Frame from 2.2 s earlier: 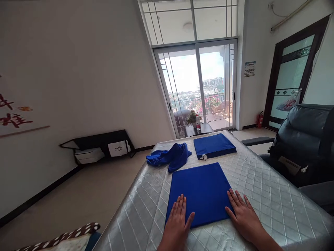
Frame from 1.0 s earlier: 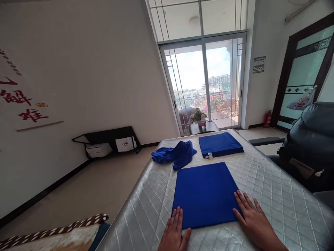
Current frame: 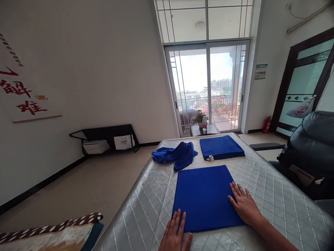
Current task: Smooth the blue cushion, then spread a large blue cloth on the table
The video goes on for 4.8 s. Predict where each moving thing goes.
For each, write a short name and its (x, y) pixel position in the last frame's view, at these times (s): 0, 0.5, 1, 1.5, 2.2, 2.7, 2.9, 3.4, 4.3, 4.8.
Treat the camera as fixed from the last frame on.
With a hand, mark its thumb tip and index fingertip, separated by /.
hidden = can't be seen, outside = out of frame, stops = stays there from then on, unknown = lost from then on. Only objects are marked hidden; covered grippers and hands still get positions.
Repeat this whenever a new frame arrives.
left hand: (188, 234)/(185, 213) (224, 226)/(222, 203) (224, 200)/(220, 186) unknown
right hand: (229, 197)/(230, 185) (231, 197)/(230, 185) (231, 197)/(231, 185) (231, 197)/(230, 185) (229, 194)/(230, 182) (224, 184)/(226, 174) stops

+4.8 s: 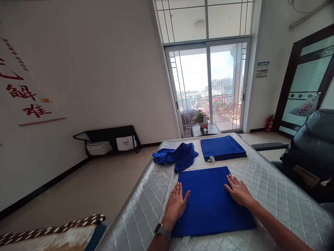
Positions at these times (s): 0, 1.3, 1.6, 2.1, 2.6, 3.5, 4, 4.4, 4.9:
left hand: (189, 192)/(181, 184) (224, 186)/(218, 175) (231, 174)/(226, 167) (202, 177)/(198, 170) (193, 177)/(185, 171) (192, 177)/(185, 172) (192, 177)/(186, 172) (223, 179)/(220, 172) (214, 177)/(210, 170)
right hand: (226, 185)/(227, 176) (223, 175)/(224, 167) (227, 178)/(224, 168) (223, 175)/(224, 167) (222, 175)/(224, 166) (223, 179)/(225, 170) stops

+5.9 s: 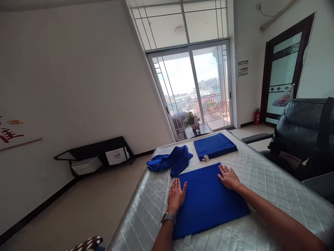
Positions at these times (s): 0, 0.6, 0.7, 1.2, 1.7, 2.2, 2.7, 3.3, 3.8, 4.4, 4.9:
left hand: (186, 185)/(178, 180) (186, 185)/(179, 180) (186, 184)/(177, 179) (228, 180)/(222, 172) (197, 188)/(190, 181) (188, 192)/(179, 185) (187, 192)/(179, 185) (190, 192)/(183, 184) (230, 183)/(225, 175) (192, 201)/(184, 191) (190, 201)/(182, 192)
right hand: (218, 175)/(219, 166) (220, 180)/(221, 170) (220, 180)/(221, 170) (224, 182)/(221, 172) (221, 180)/(222, 170) (220, 180)/(221, 170) (221, 182)/(222, 172) (223, 185)/(224, 174) (227, 188)/(224, 176) unknown

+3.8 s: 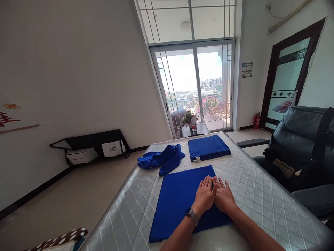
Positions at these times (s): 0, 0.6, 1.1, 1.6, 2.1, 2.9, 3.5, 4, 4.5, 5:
left hand: (217, 189)/(214, 179) (176, 203)/(170, 192) (173, 204)/(167, 193) (173, 203)/(165, 193) (216, 203)/(213, 188) (171, 211)/(164, 199) (169, 213)/(166, 200) (210, 218)/(206, 198) (190, 216)/(184, 200) (170, 223)/(161, 207)

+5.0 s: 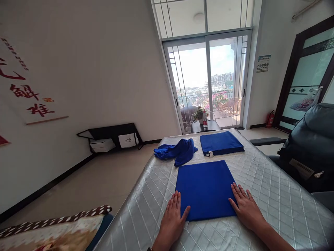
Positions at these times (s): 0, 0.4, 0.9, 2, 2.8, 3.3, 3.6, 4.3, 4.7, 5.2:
left hand: (190, 207)/(180, 193) (189, 208)/(180, 194) (227, 213)/(222, 193) (186, 216)/(176, 202) (203, 208)/(195, 192) (229, 195)/(224, 182) (200, 192)/(193, 182) (187, 193)/(179, 184) (186, 192)/(179, 184) (221, 186)/(217, 175)
right hand: (230, 200)/(231, 186) (232, 206)/(232, 191) (233, 209)/(233, 194) (236, 210)/(234, 194) (229, 193)/(229, 182) (231, 194)/(229, 183) (230, 193)/(229, 182) (226, 184)/(226, 174) (223, 178)/(225, 169) (224, 179)/(225, 169)

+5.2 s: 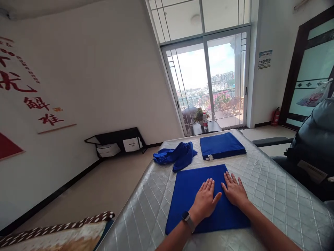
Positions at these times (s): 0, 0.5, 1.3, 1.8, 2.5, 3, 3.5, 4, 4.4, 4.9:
left hand: (219, 195)/(215, 182) (209, 187)/(204, 177) (184, 187)/(177, 179) (184, 186)/(177, 179) (187, 185)/(180, 178) (228, 171)/(225, 165) (221, 174)/(219, 167) (189, 177)/(186, 171) (186, 177)/(181, 171) (186, 178)/(181, 172)
right hand: (224, 186)/(224, 175) (223, 185)/(225, 174) (222, 185)/(224, 174) (218, 174)/(220, 165) (218, 174)/(221, 165) (222, 177)/(220, 167) (220, 175)/(221, 166) stops

